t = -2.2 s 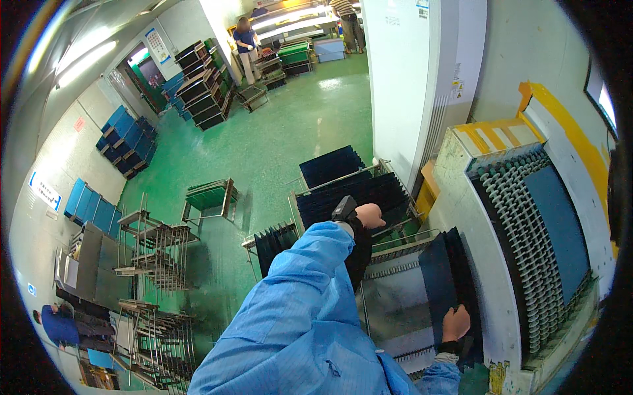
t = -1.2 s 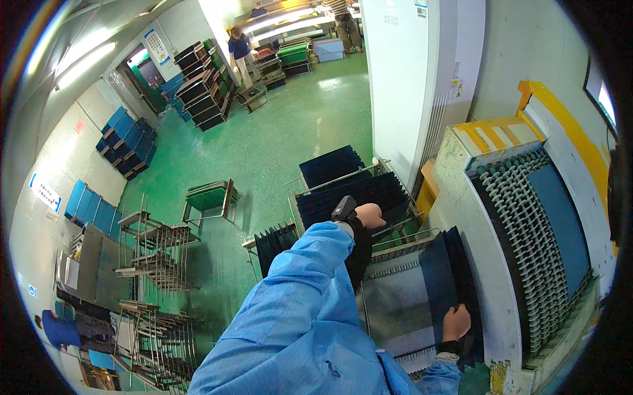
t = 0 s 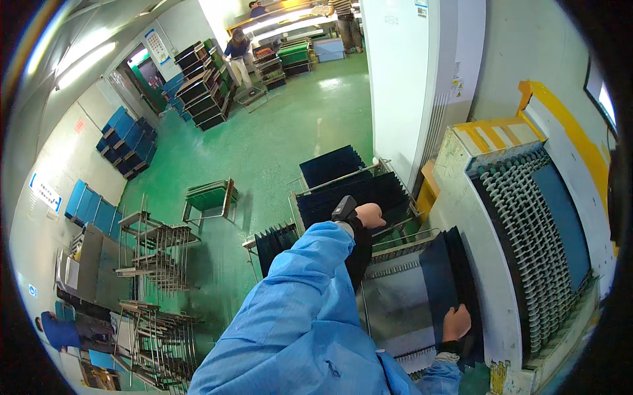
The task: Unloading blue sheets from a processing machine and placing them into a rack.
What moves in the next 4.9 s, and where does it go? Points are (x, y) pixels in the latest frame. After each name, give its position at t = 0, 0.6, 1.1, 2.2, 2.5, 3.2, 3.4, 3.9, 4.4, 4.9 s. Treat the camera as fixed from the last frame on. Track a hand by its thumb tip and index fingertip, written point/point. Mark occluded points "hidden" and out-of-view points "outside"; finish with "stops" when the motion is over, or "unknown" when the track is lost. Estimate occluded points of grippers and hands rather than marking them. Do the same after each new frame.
blue sheet: (440, 286) (440, 286) (440, 287) (442, 287) (441, 288) (440, 288) (433, 290) (458, 292) (532, 241) (564, 251)

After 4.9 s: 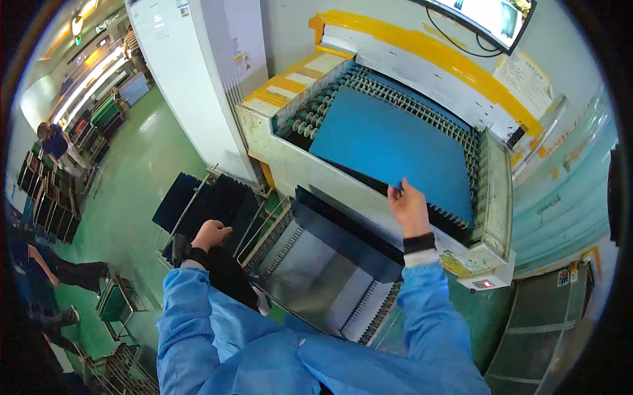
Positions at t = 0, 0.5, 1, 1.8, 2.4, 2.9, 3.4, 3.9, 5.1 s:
blue sheet: (396, 150) (397, 111) stops
blue sheet: (346, 237) (346, 237) (346, 237) (307, 257) (321, 246) (327, 241) (335, 237) (354, 175) (382, 175)
right hand: (406, 180)/(405, 177) (388, 170)/(389, 161) (398, 160)/(395, 153) (341, 236)/(348, 220) (352, 236)/(359, 230) (356, 233)/(361, 223) (386, 219)/(396, 206) (406, 233)/(407, 225) (387, 210)/(380, 213)

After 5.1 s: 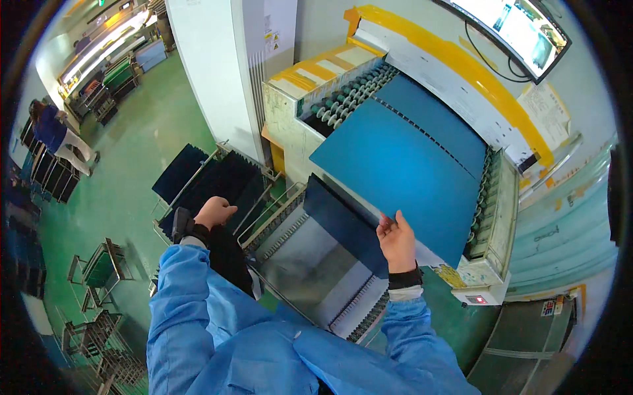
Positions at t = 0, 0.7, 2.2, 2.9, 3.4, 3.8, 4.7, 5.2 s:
blue sheet: (404, 178) (399, 174) (381, 189) stops
right hand: (400, 213)/(393, 214) (402, 208)/(394, 211) (365, 233)/(369, 226) stops

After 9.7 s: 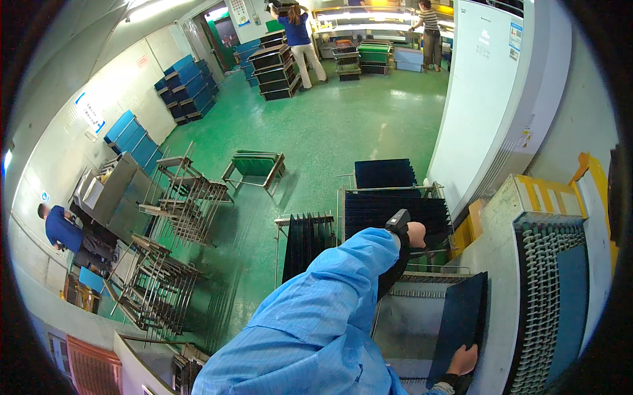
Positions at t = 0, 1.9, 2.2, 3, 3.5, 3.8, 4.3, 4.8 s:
blue sheet: (460, 324) (461, 323) (461, 324) (514, 324) (552, 317) (556, 325) (561, 312) (561, 312)
right hand: (467, 348)/(474, 347) (466, 348)/(475, 347) (467, 348)/(476, 346) (499, 372)/(504, 373) (510, 357)/(513, 355) (520, 347)/(520, 345) (517, 339)/(514, 332) (476, 343)/(484, 341)

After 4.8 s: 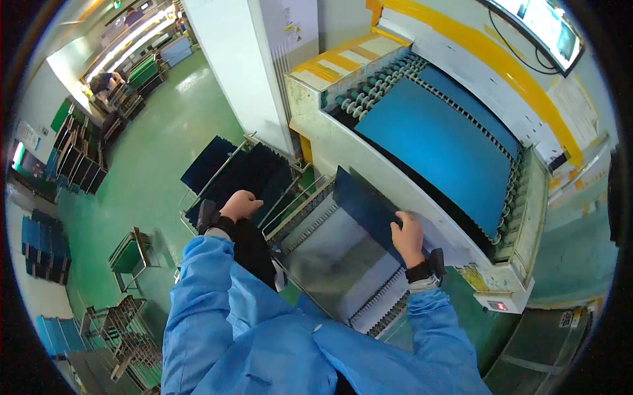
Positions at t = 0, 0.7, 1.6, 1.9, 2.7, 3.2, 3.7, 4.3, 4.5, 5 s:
right hand: (394, 223)/(398, 214) (401, 232)/(407, 229) stops

